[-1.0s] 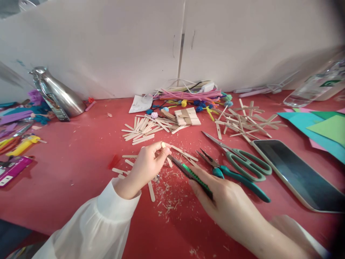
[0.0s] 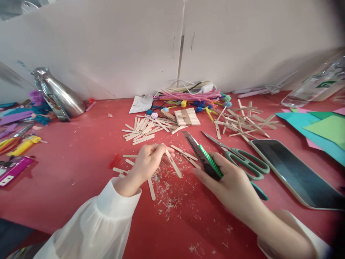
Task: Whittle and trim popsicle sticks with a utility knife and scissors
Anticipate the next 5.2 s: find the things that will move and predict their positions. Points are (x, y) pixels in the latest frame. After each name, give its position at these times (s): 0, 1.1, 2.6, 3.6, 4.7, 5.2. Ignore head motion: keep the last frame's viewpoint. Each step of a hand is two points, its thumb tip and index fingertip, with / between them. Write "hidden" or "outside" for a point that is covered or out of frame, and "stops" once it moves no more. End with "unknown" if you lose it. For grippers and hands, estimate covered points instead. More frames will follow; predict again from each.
green utility knife: (208, 162) (199, 164) (191, 175) (194, 179) (197, 183) (200, 187)
notched popsicle stick: (172, 162) (178, 159) (170, 156) (168, 155) stops
left hand: (165, 145)/(172, 158) (177, 151)/(178, 155) (168, 151)/(170, 152) (166, 151)/(168, 153) (166, 152)/(169, 154) (164, 150)/(167, 152)
right hand: (194, 168)/(200, 168) (190, 167)/(191, 159) (201, 184)/(190, 164) (200, 185)/(190, 167) (194, 185)/(186, 176) (192, 178)/(184, 179)

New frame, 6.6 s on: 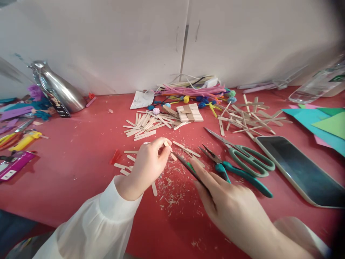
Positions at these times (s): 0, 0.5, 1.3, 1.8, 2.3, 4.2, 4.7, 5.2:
green utility knife: (195, 175) (201, 182) (203, 193) (202, 188) (200, 181) (204, 166) (199, 164) (209, 162)
right hand: (202, 182)/(193, 163) (193, 182)/(189, 184) (190, 179)/(193, 193) (190, 176)/(193, 188) (200, 181)/(190, 166) (199, 169)/(196, 166) (198, 171)/(195, 168) (200, 165)/(202, 168)

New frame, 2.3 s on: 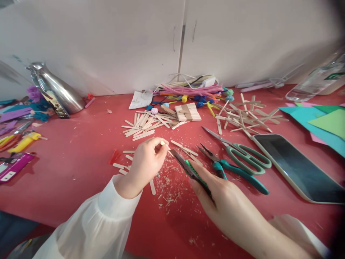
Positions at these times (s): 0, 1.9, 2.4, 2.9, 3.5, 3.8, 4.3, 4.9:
green utility knife: (197, 179) (201, 165) (197, 162) (206, 161) (199, 174) (197, 176) (186, 168) (200, 176)
right hand: (198, 180)/(188, 165) (196, 168)/(194, 165) (195, 170)/(193, 167) (197, 164)/(199, 167) (197, 175)/(186, 161) (199, 178)/(186, 164) (205, 182)/(188, 163) (202, 177)/(187, 161)

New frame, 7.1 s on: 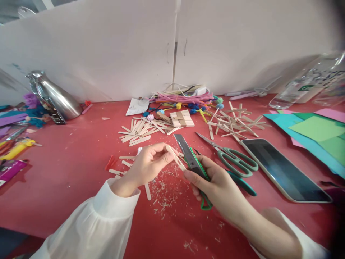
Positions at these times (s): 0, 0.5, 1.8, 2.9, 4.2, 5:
green utility knife: (195, 167) (193, 177) (190, 178) (190, 179) (190, 181) (173, 165)
notched popsicle stick: (177, 159) (162, 155) stops
left hand: (174, 153)/(174, 158) (160, 147)/(159, 158) (160, 151)/(160, 157) (158, 150)/(158, 158) stops
right hand: (185, 168)/(189, 169) (192, 179)/(178, 161) (194, 181)/(180, 163) (190, 179)/(178, 163) (188, 181)/(177, 164) (192, 184)/(176, 165)

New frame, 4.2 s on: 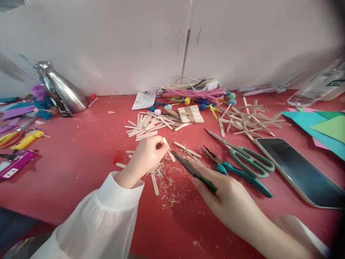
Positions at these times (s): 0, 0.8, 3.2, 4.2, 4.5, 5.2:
green utility knife: (201, 178) (182, 161) (206, 170) (212, 165) (213, 165) (213, 177)
notched popsicle stick: (169, 150) (171, 149) (180, 138) (177, 138) (181, 137) (182, 135)
left hand: (167, 145)/(166, 154) (169, 144)/(166, 151) (175, 149)/(174, 155) (174, 147)/(174, 152) (177, 148)/(177, 152) (175, 146)/(176, 150)
right hand: (199, 178)/(187, 160) (203, 181)/(186, 161) (201, 172)/(193, 151) (206, 169)/(197, 151) (205, 169)/(196, 151) (201, 165)/(193, 152)

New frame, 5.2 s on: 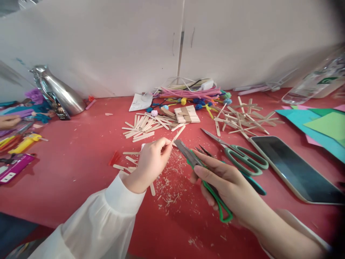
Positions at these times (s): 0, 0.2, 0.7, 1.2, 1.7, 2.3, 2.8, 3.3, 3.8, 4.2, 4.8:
green utility knife: (204, 176) (204, 169) (206, 166) (201, 168) (191, 167) (184, 187) stops
notched popsicle stick: (177, 136) (170, 136) (173, 137) (158, 125) (142, 126) (147, 119) (174, 128) (188, 137) (190, 138) (190, 138) (192, 140)
second notched popsicle stick: hidden hidden hidden (179, 149) (179, 149) (179, 150) (191, 137) (191, 139) (191, 140) (190, 139) (188, 138)
left hand: (170, 146)/(172, 150) (168, 144)/(169, 149) (173, 145)/(173, 150) (156, 133)/(156, 135) (153, 128)/(143, 138) (151, 123)/(148, 126) (174, 132)/(170, 136) (184, 142)/(182, 146) (182, 145)/(184, 147) (186, 146)/(188, 151) (187, 147)/(192, 144)
right hand: (194, 164)/(188, 152) (196, 167)/(192, 150) (202, 169)/(191, 149) (202, 166)/(193, 151) (193, 168)/(194, 157) (183, 153)/(188, 154) (202, 144)/(201, 152) (198, 145)/(202, 157) (199, 143)/(202, 156) (197, 144)/(199, 156) (195, 148)/(192, 156)

